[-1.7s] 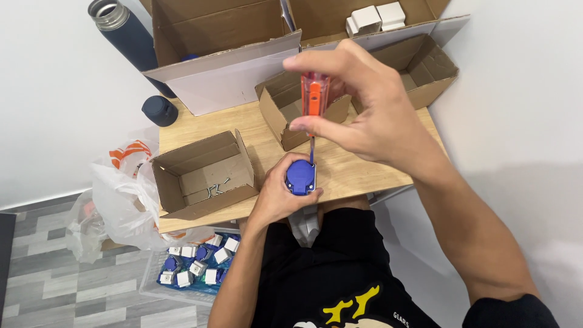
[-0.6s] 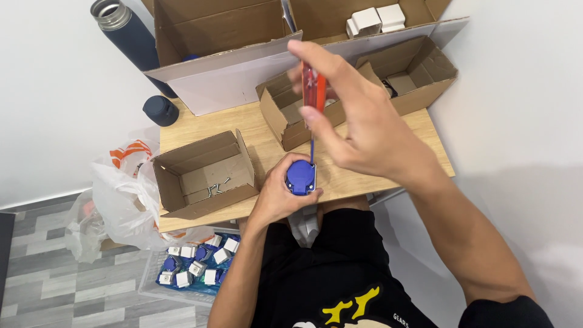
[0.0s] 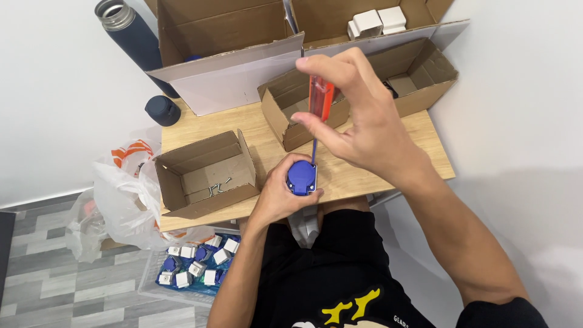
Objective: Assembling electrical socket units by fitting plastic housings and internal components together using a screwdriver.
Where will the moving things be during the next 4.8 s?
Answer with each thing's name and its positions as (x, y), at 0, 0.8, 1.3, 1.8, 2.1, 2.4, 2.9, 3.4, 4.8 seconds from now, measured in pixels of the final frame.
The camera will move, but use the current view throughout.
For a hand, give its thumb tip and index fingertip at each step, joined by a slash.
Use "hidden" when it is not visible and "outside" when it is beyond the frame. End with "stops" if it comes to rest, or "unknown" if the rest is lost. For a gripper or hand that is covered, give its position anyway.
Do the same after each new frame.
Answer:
orange-handled screwdriver: (319, 114) (318, 113) (317, 115) (318, 99) (317, 110) (311, 102) (317, 107) (315, 95) hidden
left hand: (322, 192)/(312, 164) (323, 192)/(312, 163) (323, 190)/(312, 163) (322, 191)/(311, 162) (320, 190)/(312, 160) (318, 189)/(311, 160) (319, 188)/(313, 160) (319, 183)/(312, 158) (333, 196)/(316, 163)
right hand: (294, 113)/(303, 67) (286, 116)/(296, 68) (318, 118)/(292, 73) (312, 108)/(299, 58) (314, 119)/(304, 84) (308, 114)/(308, 70) (311, 127)/(320, 93) (325, 105)/(280, 58) unknown

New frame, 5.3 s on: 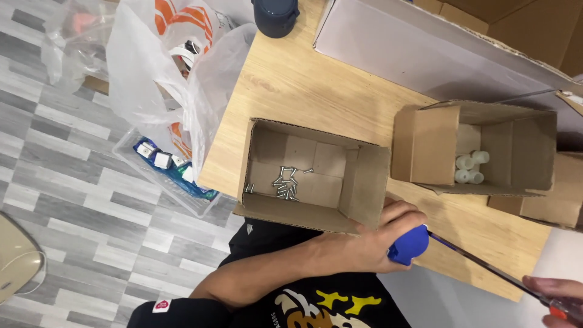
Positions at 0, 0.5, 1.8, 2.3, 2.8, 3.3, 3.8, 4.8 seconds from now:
orange-handled screwdriver: hidden (560, 303) (495, 286) (415, 225) (446, 236) (495, 317) (482, 315) outside
blue and white socket unit: (409, 244) (413, 245) (408, 240) (404, 249) (406, 244) (397, 229) stops
small silver screw: (308, 170) (308, 170) (308, 170) (308, 170) (317, 155) (364, 260) (350, 267) (343, 270)
left hand: (409, 269)/(425, 224) (412, 271)/(428, 226) (409, 266)/(421, 213) (414, 263)/(411, 218) (425, 272)/(419, 214) (391, 307)/(402, 260) (369, 277)/(375, 264) (357, 274)/(361, 272)

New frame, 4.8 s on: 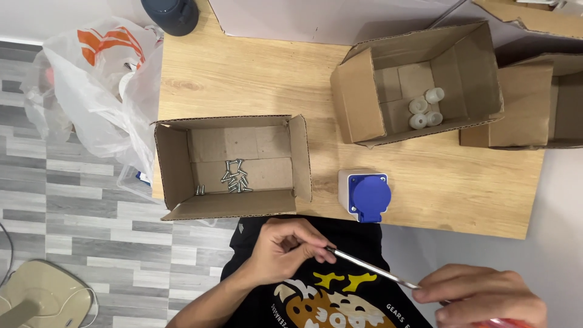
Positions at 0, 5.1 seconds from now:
orange-handled screwdriver: (424, 292) (527, 282)
blue and white socket unit: (366, 195) (379, 199)
left hand: (323, 251)/(325, 247) (397, 234)/(402, 189)
right hand: outside/(437, 319) outside

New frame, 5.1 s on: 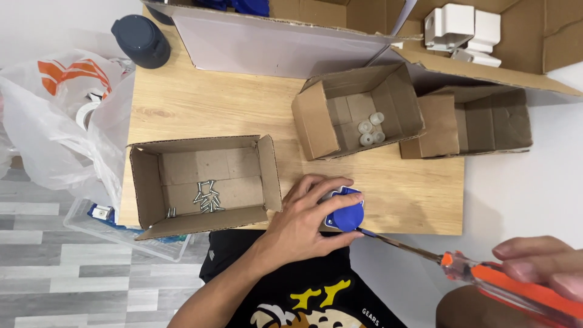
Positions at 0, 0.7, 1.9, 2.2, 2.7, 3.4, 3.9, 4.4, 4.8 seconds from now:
orange-handled screwdriver: (465, 268) (444, 268) (469, 278) (478, 278) (485, 287) (481, 281) (480, 283) (459, 289) (457, 273)
right hand: (526, 309)/(528, 276) (524, 308)/(517, 299) (514, 298)/(485, 265) (460, 300)/(576, 294) (448, 300)/(541, 296) (432, 295)/(523, 273) (446, 291)/(549, 277) (496, 311)/(470, 283) (476, 300)/(485, 268)

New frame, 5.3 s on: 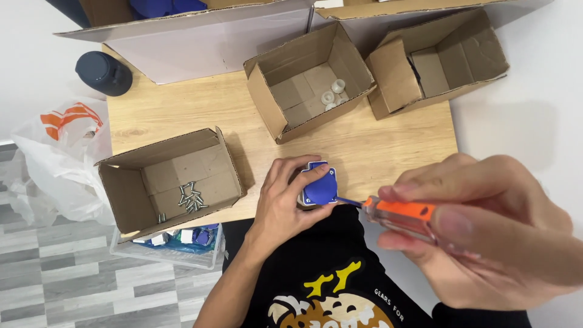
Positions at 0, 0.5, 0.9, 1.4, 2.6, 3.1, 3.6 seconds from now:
orange-handled screwdriver: (396, 215) (402, 231) (448, 213) (438, 131) hidden hidden hidden
blue and white socket unit: (318, 185) (318, 189) (317, 189) (308, 200) (184, 263) (154, 255) (154, 255)
left hand: (337, 200)/(326, 166) (340, 203)/(321, 168) (337, 204)/(321, 169) (330, 216)/(307, 178) (167, 266)/(182, 247) (155, 281)/(170, 272) (201, 235)/(202, 230)
right hand: (418, 228)/(409, 192) (371, 236)/(473, 225) (448, 247)/(482, 205) (489, 119)/(528, 98) unknown

